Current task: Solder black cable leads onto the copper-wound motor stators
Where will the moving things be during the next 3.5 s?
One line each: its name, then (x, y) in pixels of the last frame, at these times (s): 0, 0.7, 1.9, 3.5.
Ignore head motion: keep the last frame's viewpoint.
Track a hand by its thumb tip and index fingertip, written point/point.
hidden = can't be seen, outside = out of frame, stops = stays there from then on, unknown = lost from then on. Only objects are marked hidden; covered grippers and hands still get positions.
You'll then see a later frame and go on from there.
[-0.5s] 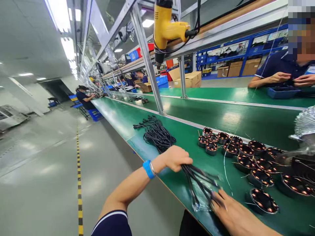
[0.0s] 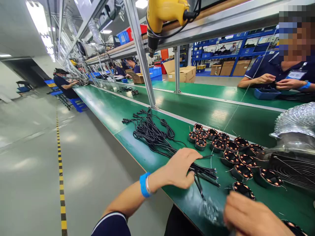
left hand: (197, 178)/(206, 162) (170, 169)/(190, 168) (151, 131)/(148, 125) (129, 123)/(130, 122)

